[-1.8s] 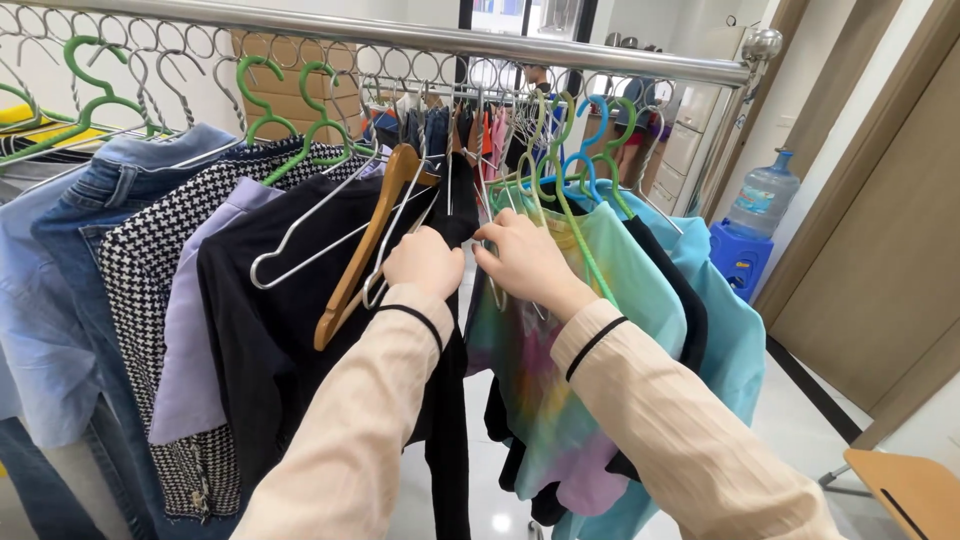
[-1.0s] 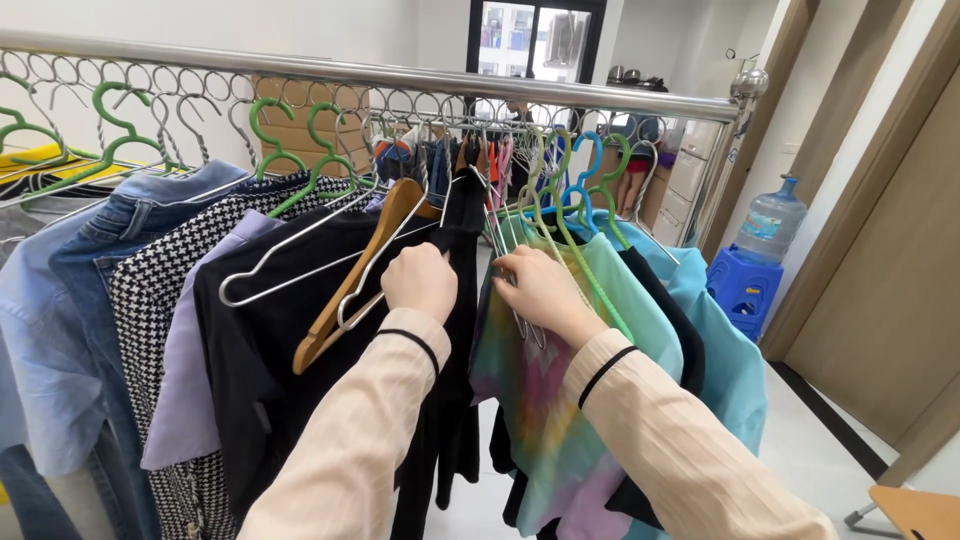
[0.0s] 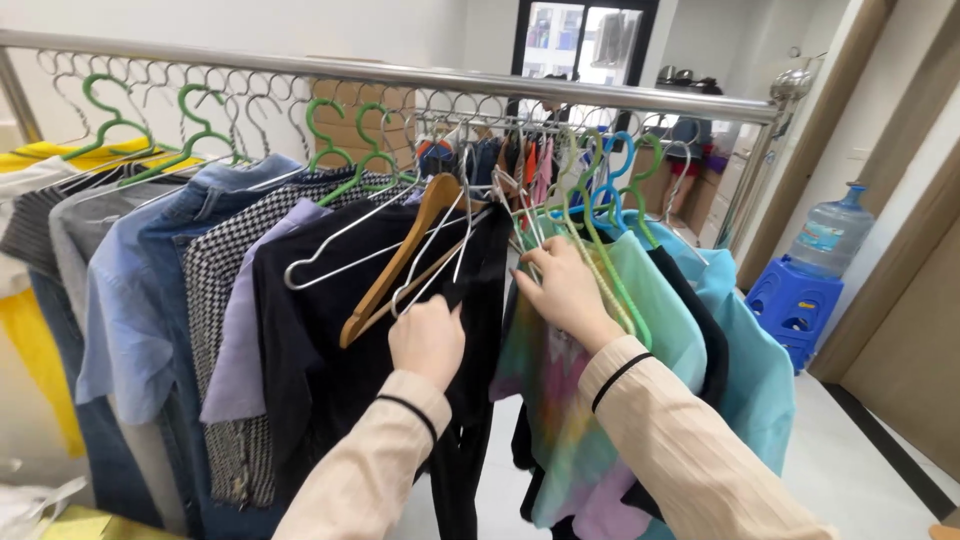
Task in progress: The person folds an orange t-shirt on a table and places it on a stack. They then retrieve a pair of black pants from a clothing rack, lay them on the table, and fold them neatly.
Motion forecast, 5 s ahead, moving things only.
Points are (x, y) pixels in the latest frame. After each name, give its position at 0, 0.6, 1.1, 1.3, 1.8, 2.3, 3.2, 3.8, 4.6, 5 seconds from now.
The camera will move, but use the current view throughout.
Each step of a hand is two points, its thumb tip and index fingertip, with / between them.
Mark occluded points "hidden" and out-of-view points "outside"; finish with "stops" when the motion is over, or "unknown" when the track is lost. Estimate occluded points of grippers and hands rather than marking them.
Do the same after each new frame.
black drawstring pants: (471, 382) outside outside outside outside outside outside outside outside (382, 516)
silver wire hanger: (463, 240) (428, 434) outside outside outside outside outside (467, 488) (428, 265) (445, 240)
left hand: (462, 304)/(443, 320) (426, 536)/outside outside outside outside outside outside outside (367, 521)/outside (375, 491)/(348, 515)
right hand: (518, 277)/(523, 263) (420, 476)/(439, 461) outside outside outside outside outside (460, 417)/(462, 456) (441, 204)/(437, 231) (457, 182)/(456, 199)

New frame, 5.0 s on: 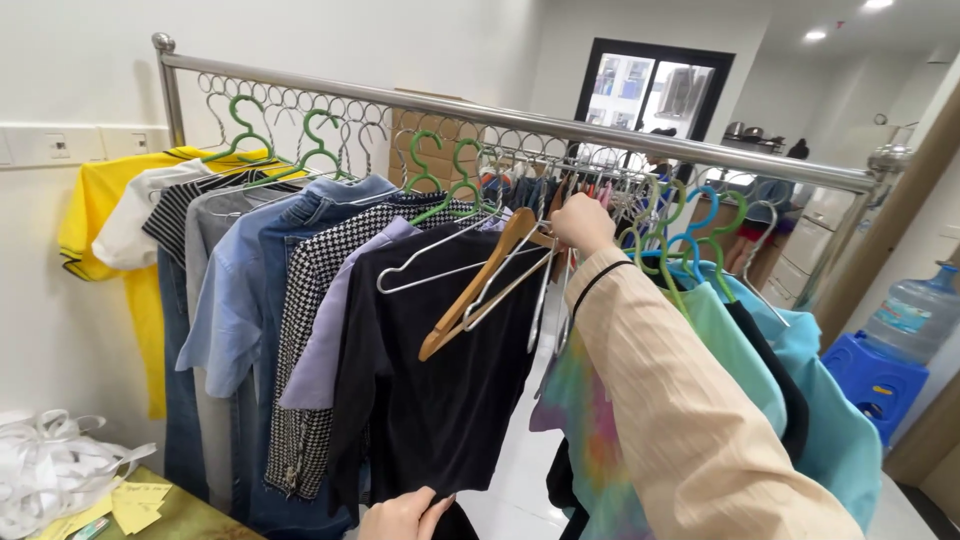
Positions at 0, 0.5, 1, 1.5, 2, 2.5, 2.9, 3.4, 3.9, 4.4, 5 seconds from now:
black drawstring pants: (454, 525) (445, 530) outside outside outside outside outside outside outside hidden hidden
left hand: (450, 500)/(423, 518) (439, 506)/(416, 523) (429, 516)/(404, 538) outside outside outside outside outside unknown
right hand: (565, 219)/(562, 234) (566, 210)/(566, 225) (564, 228)/(568, 242) (574, 333)/(574, 357) outside outside (231, 507)/(243, 493) outside unknown

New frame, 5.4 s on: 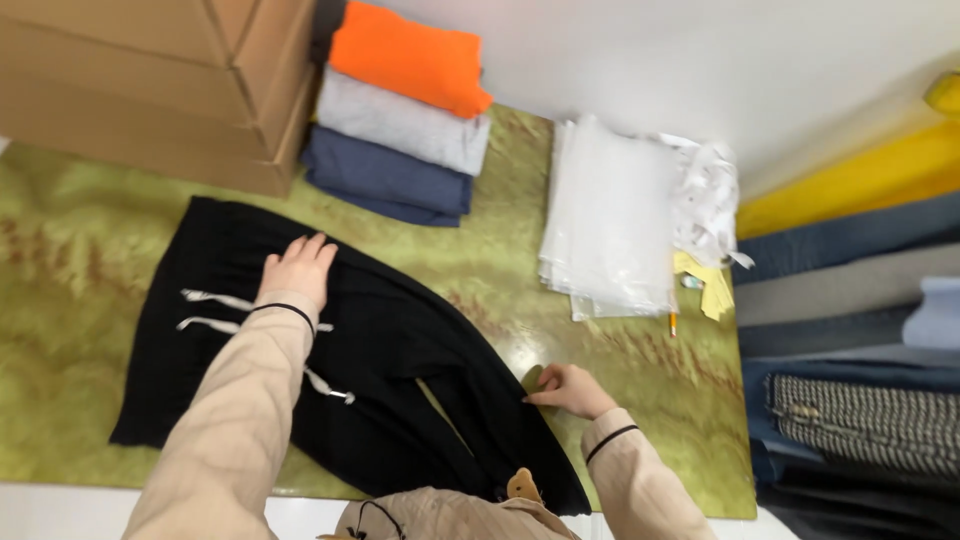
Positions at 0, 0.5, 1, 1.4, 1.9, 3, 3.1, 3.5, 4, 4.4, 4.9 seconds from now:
black drawstring pants: (375, 353) (386, 352) (370, 318) (356, 314) (353, 306) (363, 297) (353, 310) (355, 307) (345, 304) (355, 293) (384, 306)
left hand: (321, 270)/(334, 248) (316, 251)/(317, 252) (268, 232)/(266, 228) (260, 261)/(234, 227) (303, 277)/(287, 240) (290, 255)/(264, 223) (290, 256)/(262, 224) (296, 281)/(282, 228) (377, 405)/(392, 384) (406, 357)/(406, 349) (378, 280)/(372, 276)
right hand: (529, 402)/(539, 386) (537, 384)/(540, 386) (555, 249)/(561, 250) (537, 265)/(547, 269) (555, 339)/(576, 336) (665, 210)/(679, 203) (610, 243)/(618, 234) (437, 435)/(453, 419) (420, 447)/(431, 440) (417, 447)/(434, 431) (477, 443)/(474, 450)

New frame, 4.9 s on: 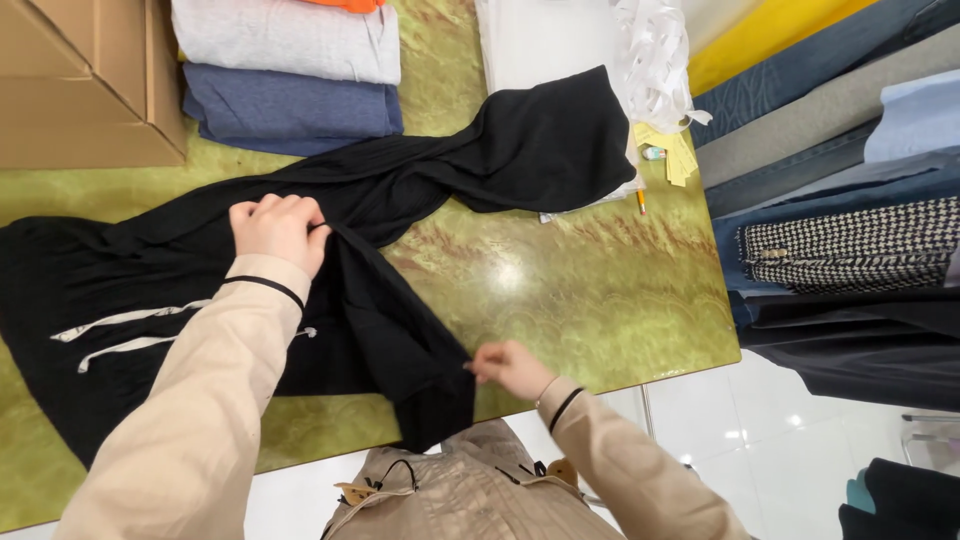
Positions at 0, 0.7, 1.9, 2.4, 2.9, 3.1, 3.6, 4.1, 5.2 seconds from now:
black drawstring pants: (338, 255) (367, 235) (366, 230) (385, 228) (388, 234) (396, 244) (365, 260) (379, 267) (377, 283)
left hand: (322, 228)/(314, 226) (312, 219)/(286, 186) (316, 311)/(294, 260) (424, 320)/(407, 292) (371, 326)/(368, 322) (348, 349)/(348, 352) (372, 334)/(348, 300) (371, 357)/(363, 333) (96, 475)/(75, 424)
right hand: (474, 364)/(472, 371) (524, 238)/(535, 233) (667, 203)/(674, 214) (632, 263)/(660, 246) (700, 238)/(699, 235) (718, 205)/(723, 204) (655, 283)/(684, 281) (737, 285)/(733, 281) (484, 349)/(474, 300)

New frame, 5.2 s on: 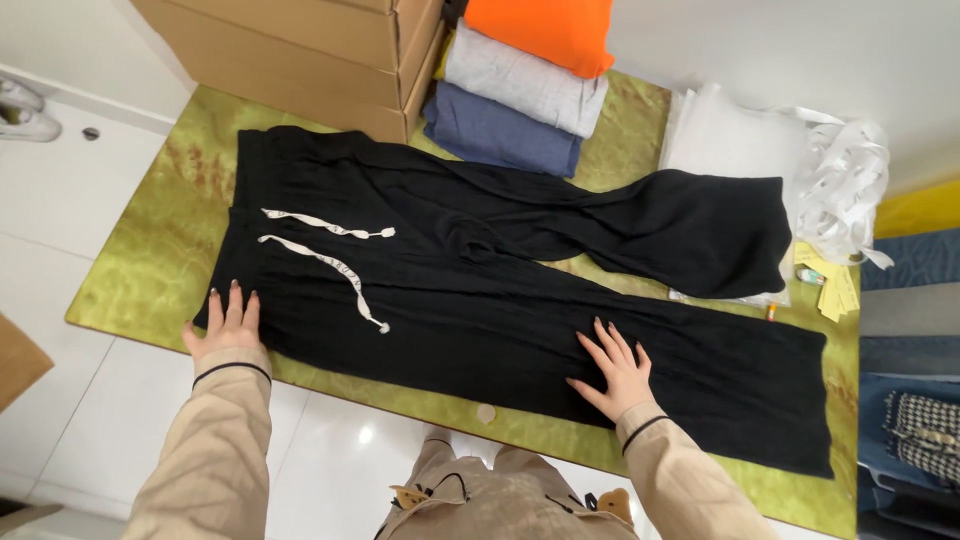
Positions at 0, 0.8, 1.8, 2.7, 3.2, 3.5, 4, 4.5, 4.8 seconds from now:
black drawstring pants: (502, 285) (481, 274) (493, 201) (536, 208) (555, 207) (534, 204) (502, 209) (473, 225) (454, 254)
left hand: (248, 339)/(254, 296) (238, 324)/(248, 301) (368, 213)/(331, 177) (462, 220)/(428, 193) (465, 217)/(431, 189) (457, 221)/(423, 193) (442, 230)/(406, 198) (408, 243)/(376, 210) (381, 257)/(353, 217)
right hand: (571, 381)/(579, 334) (689, 436)/(688, 417) (751, 249)/(773, 230) (752, 258)/(749, 248) (801, 174)/(820, 164) (701, 252)/(715, 209) (672, 279)/(672, 251) (673, 310)/(671, 299) (619, 376)/(616, 374)

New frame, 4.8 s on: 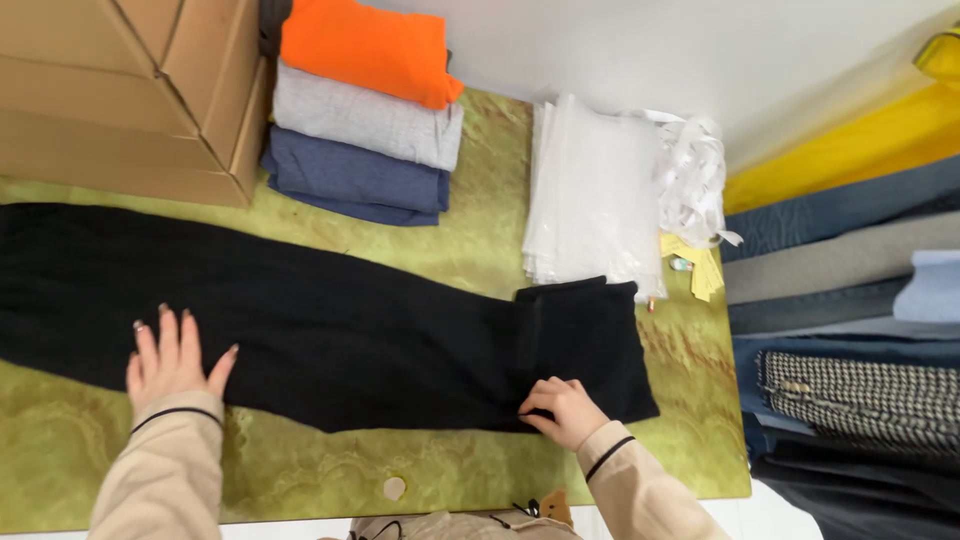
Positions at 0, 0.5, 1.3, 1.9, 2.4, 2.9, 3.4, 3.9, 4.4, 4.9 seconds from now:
black drawstring pants: (322, 330) (320, 347) (338, 352) (336, 346) (349, 344) (354, 350) (357, 353) (355, 355) (370, 372) (357, 385)
left hand: (233, 352)/(185, 313) (214, 373)/(166, 328) (277, 355)/(226, 330) (279, 356)/(229, 329) (280, 355)/(229, 327) (282, 361)/(226, 329) (273, 363)/(219, 333) (271, 366)/(217, 336) (328, 412)/(279, 373) (278, 413)/(273, 400)
right hand: (523, 418)/(521, 416) (620, 344)/(648, 344) (603, 330)/(609, 325) (603, 317)/(617, 323) (641, 340)/(649, 349) (668, 346)/(674, 358) (673, 352)/(673, 360) (664, 360)/(677, 359) (706, 345)/(720, 341) (292, 367)/(280, 328)

